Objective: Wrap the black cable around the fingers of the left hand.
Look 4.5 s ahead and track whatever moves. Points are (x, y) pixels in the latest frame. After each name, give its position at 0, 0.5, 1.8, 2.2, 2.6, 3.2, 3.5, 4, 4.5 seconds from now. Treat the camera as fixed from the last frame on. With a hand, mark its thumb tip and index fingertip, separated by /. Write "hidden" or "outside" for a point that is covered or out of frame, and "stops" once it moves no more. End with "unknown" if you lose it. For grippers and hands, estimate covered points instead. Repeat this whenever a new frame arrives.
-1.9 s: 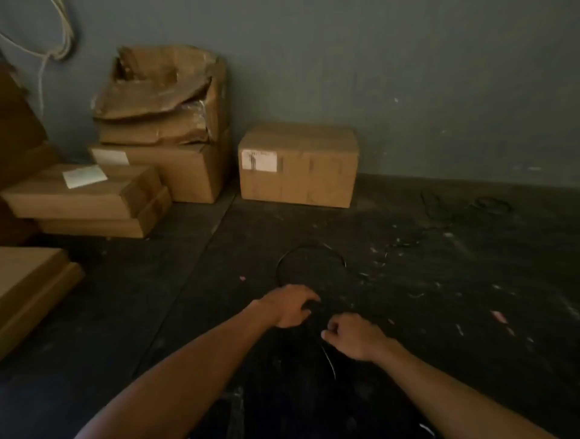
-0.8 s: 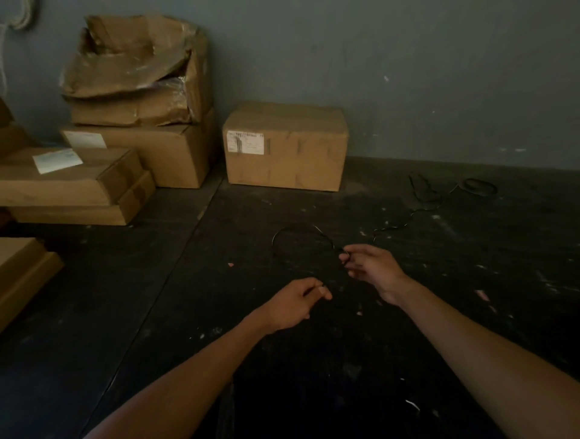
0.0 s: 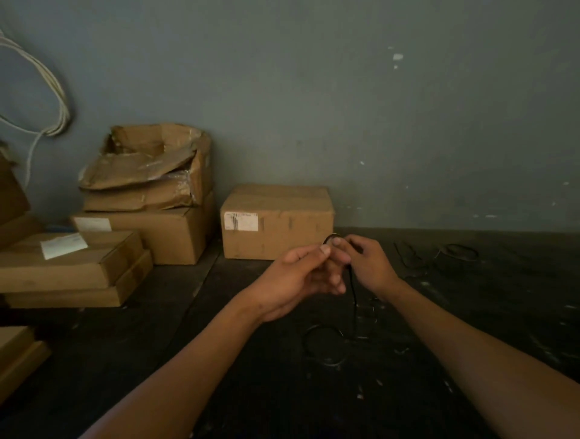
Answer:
black cable: (352, 290) (303, 278) (316, 230) (294, 231) (281, 253) (311, 276) (312, 260) (291, 219) (287, 238)
left hand: (326, 249)/(348, 261) (282, 183)/(301, 170) (324, 200)/(362, 184) (299, 185)/(321, 168) (288, 225)/(304, 215) (321, 258)/(348, 250) (320, 232)/(350, 220) (291, 179)/(312, 165) (288, 209)/(307, 198)
right hand: (336, 240)/(333, 252) (297, 289)/(286, 285) (327, 264)/(317, 277) (280, 316)/(282, 332) (303, 257)/(303, 257) (334, 209)/(336, 212) (341, 240)/(336, 251) (289, 297)/(282, 312) (297, 267)/(304, 279)

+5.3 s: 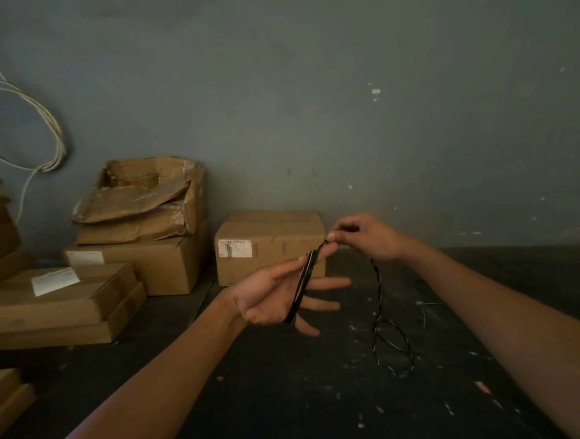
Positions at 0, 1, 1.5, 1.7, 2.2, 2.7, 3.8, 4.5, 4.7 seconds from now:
black cable: (304, 285) (274, 254) (296, 288) (299, 289) (291, 246) (272, 244) (303, 286) (288, 247) (279, 253)
left hand: (310, 261)/(337, 250) (273, 225)/(290, 214) (300, 263)/(322, 255) (303, 265)/(329, 255) (293, 217)/(321, 201) (270, 216)/(289, 203) (307, 264)/(334, 252) (288, 219)/(309, 206) (279, 228)/(297, 216)
right hand: (325, 236)/(326, 241) (279, 309)/(273, 319) (310, 231)/(314, 229) (316, 225)/(317, 226) (299, 287)/(289, 296) (267, 310)/(259, 323) (322, 243)/(320, 255) (272, 329)/(261, 343) (272, 319)/(269, 334)

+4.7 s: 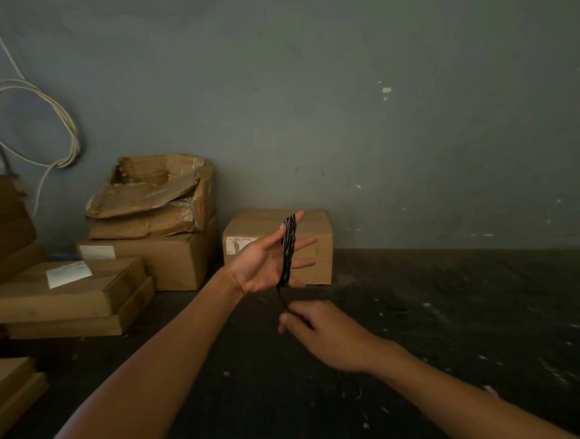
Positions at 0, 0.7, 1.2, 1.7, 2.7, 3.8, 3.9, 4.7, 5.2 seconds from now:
black cable: (287, 251) (309, 288) (314, 291) (309, 268) (296, 278) (301, 255) (298, 249) (292, 265) (308, 293)
left hand: (288, 225)/(306, 214) (317, 267)/(337, 259) (320, 266)/(348, 258) (311, 240)/(341, 230) (298, 252)/(320, 247) (303, 228)/(333, 216) (299, 221)/(328, 209) (292, 239)/(312, 231) (314, 270)/(334, 265)
right hand: (279, 316)/(276, 330) (320, 237)/(323, 239) (327, 233)/(325, 236) (328, 290)/(323, 301) (308, 274)/(317, 288) (320, 288)/(314, 301) (312, 302)/(306, 314) (296, 273)/(298, 281) (321, 248)/(327, 245)

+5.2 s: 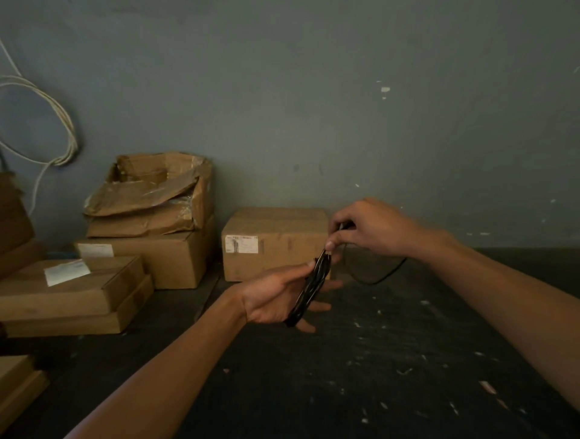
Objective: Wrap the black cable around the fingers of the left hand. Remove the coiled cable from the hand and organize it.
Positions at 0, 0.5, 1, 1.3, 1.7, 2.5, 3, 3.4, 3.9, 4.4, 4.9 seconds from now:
black cable: (309, 289) (314, 273) (304, 246) (293, 250) (297, 278) (327, 305) (319, 300) (311, 289) (320, 286) (336, 310) (337, 322)
left hand: (315, 266)/(334, 262) (321, 248)/(351, 237) (302, 218)/(324, 206) (287, 224)/(302, 213) (300, 257)/(314, 245) (332, 293)/(348, 314) (327, 272)/(322, 295) (301, 252)/(291, 274) (297, 259)/(300, 280) (322, 283)/(332, 293) (319, 298)/(332, 298)
right hand: (321, 244)/(327, 241) (348, 248)/(346, 257) (298, 330)/(295, 345) (295, 321)/(293, 336) (321, 290)/(322, 304) (340, 267)/(347, 271) (337, 266)/(337, 250) (330, 261)/(323, 276) (330, 272)/(327, 281) (337, 302)/(338, 290) (343, 303)/(342, 293)

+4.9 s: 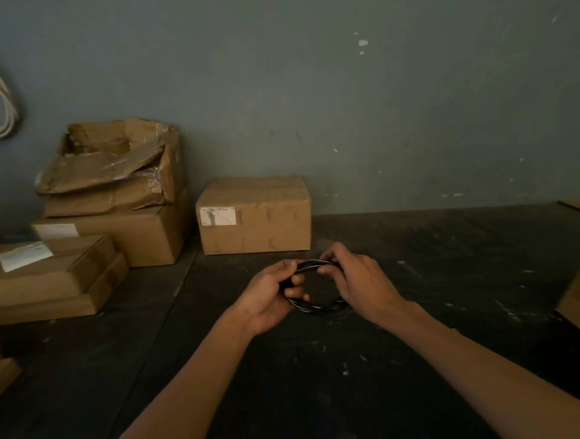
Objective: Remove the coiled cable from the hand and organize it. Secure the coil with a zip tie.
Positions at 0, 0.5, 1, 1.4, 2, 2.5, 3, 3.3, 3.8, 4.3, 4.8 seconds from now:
black cable: (315, 286) (321, 319) (334, 373) (326, 414) (329, 415) (333, 366) (336, 368) (331, 370) (305, 342) (313, 336) (310, 323)
black zip tie strap: hidden outside outside outside (378, 385) (330, 341) (328, 336) (324, 331) (306, 320) (314, 321) (305, 323)
left hand: (296, 264)/(309, 263) (298, 303)/(310, 303) (321, 341)/(326, 352) (313, 380)/(320, 388) (317, 380)/(323, 388) (321, 333)/(331, 347) (325, 338)/(330, 350) (318, 329)/(326, 340) (294, 314)/(299, 319) (306, 318)/(309, 320) (292, 302)/(297, 305)
right hand: (321, 267)/(320, 257) (331, 301)/(324, 296) (333, 356)/(334, 343) outside/(402, 436) (383, 391)/(374, 373) (332, 347)/(327, 333) (330, 334)/(327, 333) (329, 328)/(324, 329) (323, 318)/(318, 336) (325, 330)/(321, 324) (312, 337)/(309, 341)

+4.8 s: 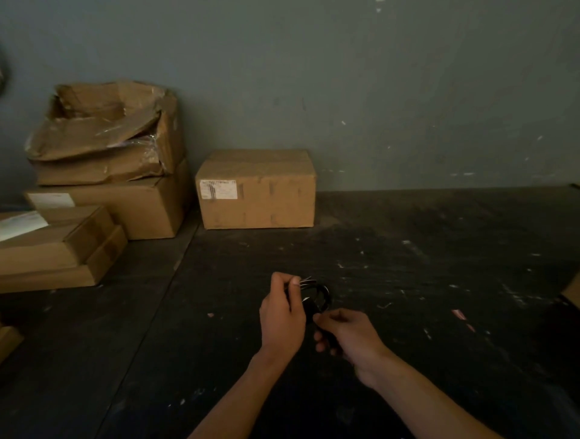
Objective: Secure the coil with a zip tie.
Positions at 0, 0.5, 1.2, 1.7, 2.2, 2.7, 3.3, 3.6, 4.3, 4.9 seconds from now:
black cable: (314, 303) (326, 314) (326, 325) (331, 321) (335, 326) (334, 306) (315, 319) (321, 337) (327, 352) (342, 366)
black zip tie strap: (311, 303) (316, 287) (324, 302) (326, 298) (337, 300) (360, 283) (340, 332) (343, 357) (336, 377) (349, 399)
black zip tie strap: outside outside outside outside outside outside outside outside outside (340, 339)
left hand: (297, 281)/(301, 284) (314, 295)/(315, 298) (311, 303)/(316, 307) (320, 305)/(326, 306) (326, 302)/(330, 306) (324, 316)/(330, 314) (297, 302)/(309, 303) (303, 317)/(314, 319) (315, 330)/(322, 319) (329, 332)/(336, 339)
right hand: (316, 316)/(313, 320) (318, 306)/(311, 303) (331, 310)/(329, 301) (330, 303)/(326, 291) (335, 296)/(333, 296) (360, 279)/(358, 278) (354, 349)/(353, 339) outside/(402, 432) outside (344, 341)/(339, 336)

